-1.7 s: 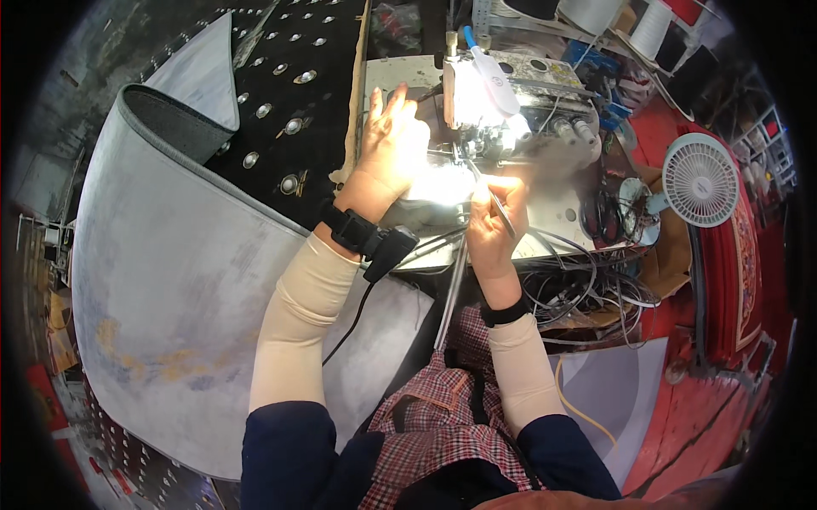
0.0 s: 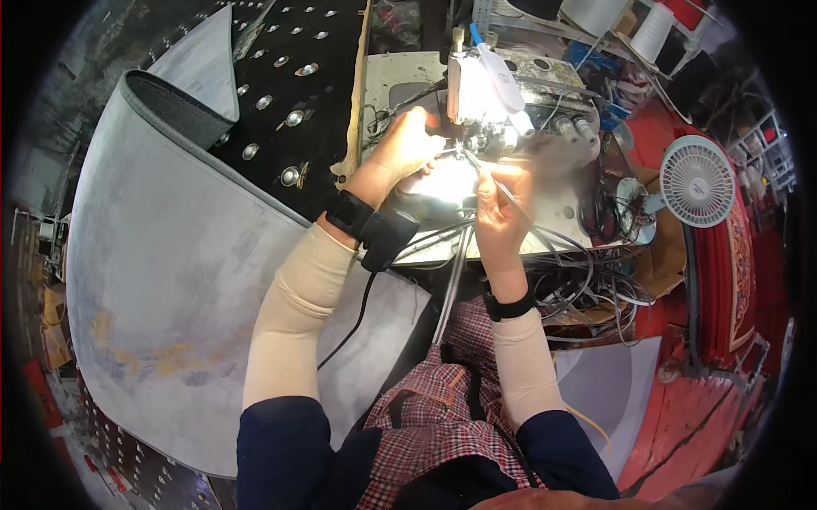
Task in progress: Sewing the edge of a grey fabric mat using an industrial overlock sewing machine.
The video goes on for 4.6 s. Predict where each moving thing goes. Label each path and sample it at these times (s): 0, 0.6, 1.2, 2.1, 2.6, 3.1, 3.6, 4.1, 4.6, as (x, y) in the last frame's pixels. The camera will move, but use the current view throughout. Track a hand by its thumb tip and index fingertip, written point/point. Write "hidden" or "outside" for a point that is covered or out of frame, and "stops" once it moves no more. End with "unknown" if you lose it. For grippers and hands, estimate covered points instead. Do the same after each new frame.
metal tweezers: (497, 186) (494, 194) (493, 192) (488, 190) (487, 189) (487, 183) (480, 186) (474, 158) (474, 147)
left hand: (446, 139)/(438, 131) (461, 143)/(445, 160) (445, 134)/(441, 129) (448, 125)/(454, 131) (452, 135)/(447, 131) (454, 139)/(449, 131) (455, 131)/(452, 131) (443, 129)/(445, 130) (450, 131)/(447, 137)
right hand: (482, 177)/(490, 177) (475, 179)/(485, 180) (477, 182)/(485, 180) (477, 178)/(483, 176) (477, 179)/(483, 175) (477, 176)/(482, 172) (470, 173)/(474, 168) (489, 158)/(490, 156) (498, 159)/(497, 157)

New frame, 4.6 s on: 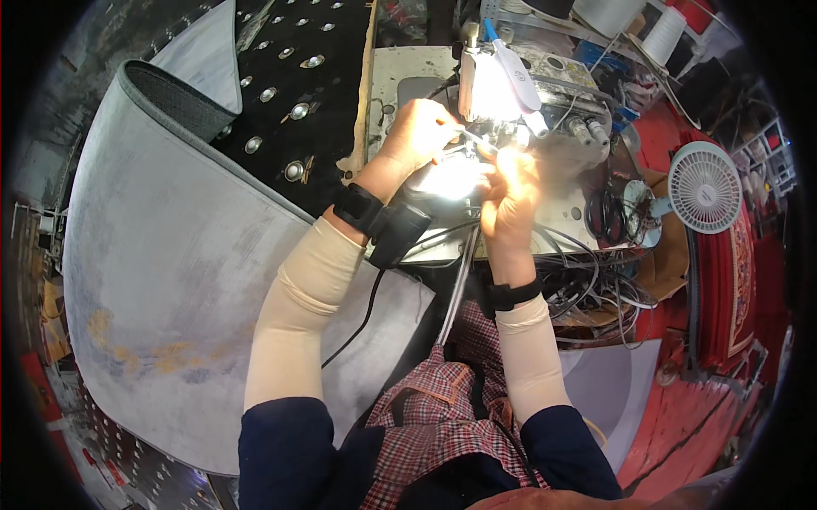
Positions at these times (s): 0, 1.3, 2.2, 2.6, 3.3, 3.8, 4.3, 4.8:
metal tweezers: (485, 145) (455, 162) (448, 175) (448, 177) (427, 177) (462, 192) (505, 172) (514, 193)
thin grey thread tail: (460, 131) (432, 121) (431, 127) (430, 130) (433, 128) (431, 125) hidden hidden
left hand: (459, 128)/(457, 134) (436, 103)/(436, 108) (439, 106)/(437, 109) (438, 108)/(436, 111) (442, 108)/(440, 112) (436, 103)/(433, 105) (412, 87)/(400, 87) (462, 225)/(466, 219)
right hand: (509, 158)/(507, 156) (463, 163)/(463, 161) (430, 172)/(431, 164) (434, 174)/(434, 169) (405, 171)/(409, 160) (460, 190)/(460, 191) (514, 187)/(515, 184) (498, 187)/(503, 186)

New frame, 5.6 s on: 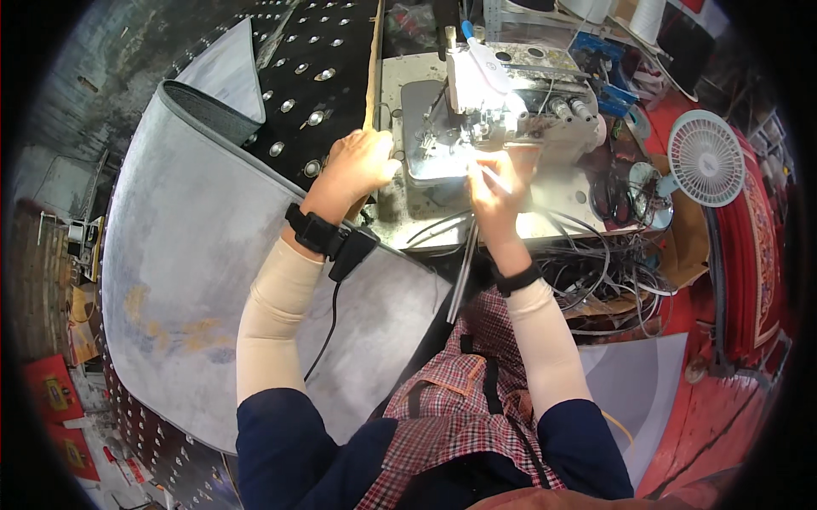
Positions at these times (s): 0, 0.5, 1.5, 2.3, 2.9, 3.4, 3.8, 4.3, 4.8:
metal tweezers: (493, 176) (502, 210) (493, 178) (599, 122) (667, 89) (608, 42) hidden hidden hidden
large dark-handled scissors: (611, 194) (611, 194) (611, 194) (611, 194) (611, 194) (611, 194) (611, 194) (619, 185) (608, 244)
left hand: (393, 162)/(384, 160) (455, 142)/(449, 137) (434, 119)/(421, 124) (449, 50)/(451, 55) (441, 140)/(431, 141) (441, 139)/(424, 143) (437, 122)/(426, 126) (352, 75)/(352, 75) (372, 101)/(340, 120)
right hand: (472, 164)/(476, 163) (476, 195)/(481, 194) (480, 173)/(486, 181) (458, 154)/(482, 152) (674, 88)/(661, 88) (606, 31)/(601, 39) (597, 46)/(605, 48) (610, 199)/(622, 194) (594, 237)/(582, 232)

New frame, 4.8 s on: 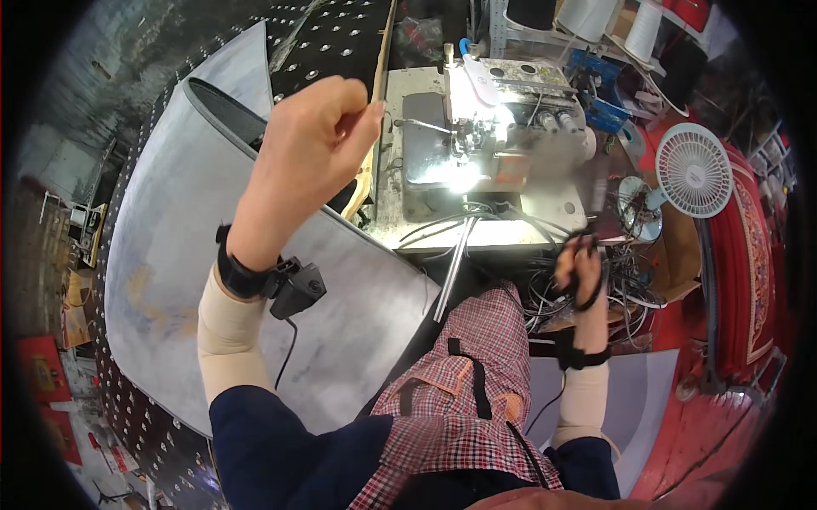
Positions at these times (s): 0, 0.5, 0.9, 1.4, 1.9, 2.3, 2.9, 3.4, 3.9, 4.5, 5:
grey fabric mat with yellow patches: (227, 249) (227, 249) (227, 249) (227, 249) (256, 327) (259, 329) (282, 226) (300, 164) (313, 152) (308, 162) (302, 166)
large dark-handled scissors: (590, 249) (482, 205) (613, 205) (600, 203) stops
left hand: (370, 109)/(341, 124) (334, 219)/(322, 232) (134, 459)/(132, 460) (213, 501)/(223, 509) (161, 389)/(160, 382) (159, 370)/(163, 363) (133, 232)/(127, 240) (146, 107)/(137, 103) (277, 304)/(267, 242) (261, 285)/(277, 252) (247, 283)/(273, 252)
right hand: (578, 244)/(567, 240) (468, 202)/(471, 220) (604, 214)/(618, 216) (439, 338)/(454, 334) (419, 325)/(427, 313) (418, 357)/(418, 347) (444, 359)/(443, 342) (409, 284)/(401, 267) (416, 245)/(409, 235) (463, 204)/(476, 180) (499, 250)/(487, 217)

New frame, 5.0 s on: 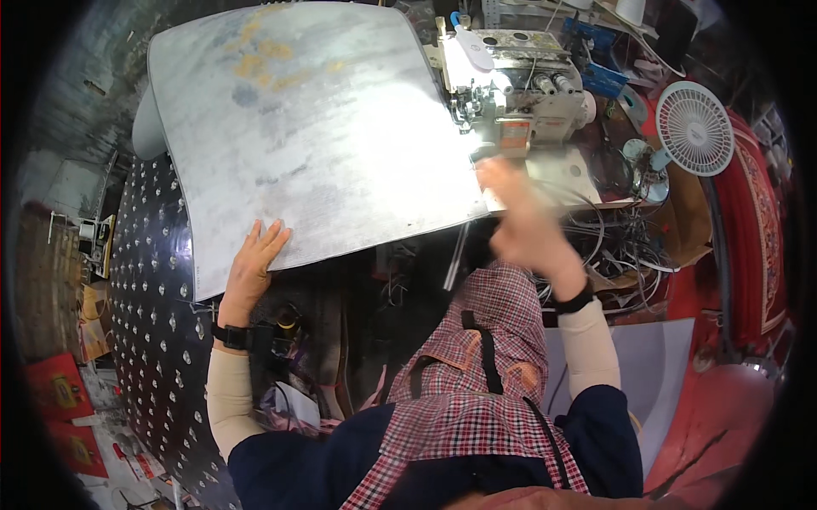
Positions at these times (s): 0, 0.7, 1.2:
grey fabric mat with yellow patches: (313, 140) (324, 97) (328, 93)
left hand: (263, 262)/(288, 229) (233, 192)/(254, 163) (230, 177)/(254, 150)
right hand: (512, 213)/(499, 180) (440, 185)/(432, 178) (452, 192)/(439, 177)

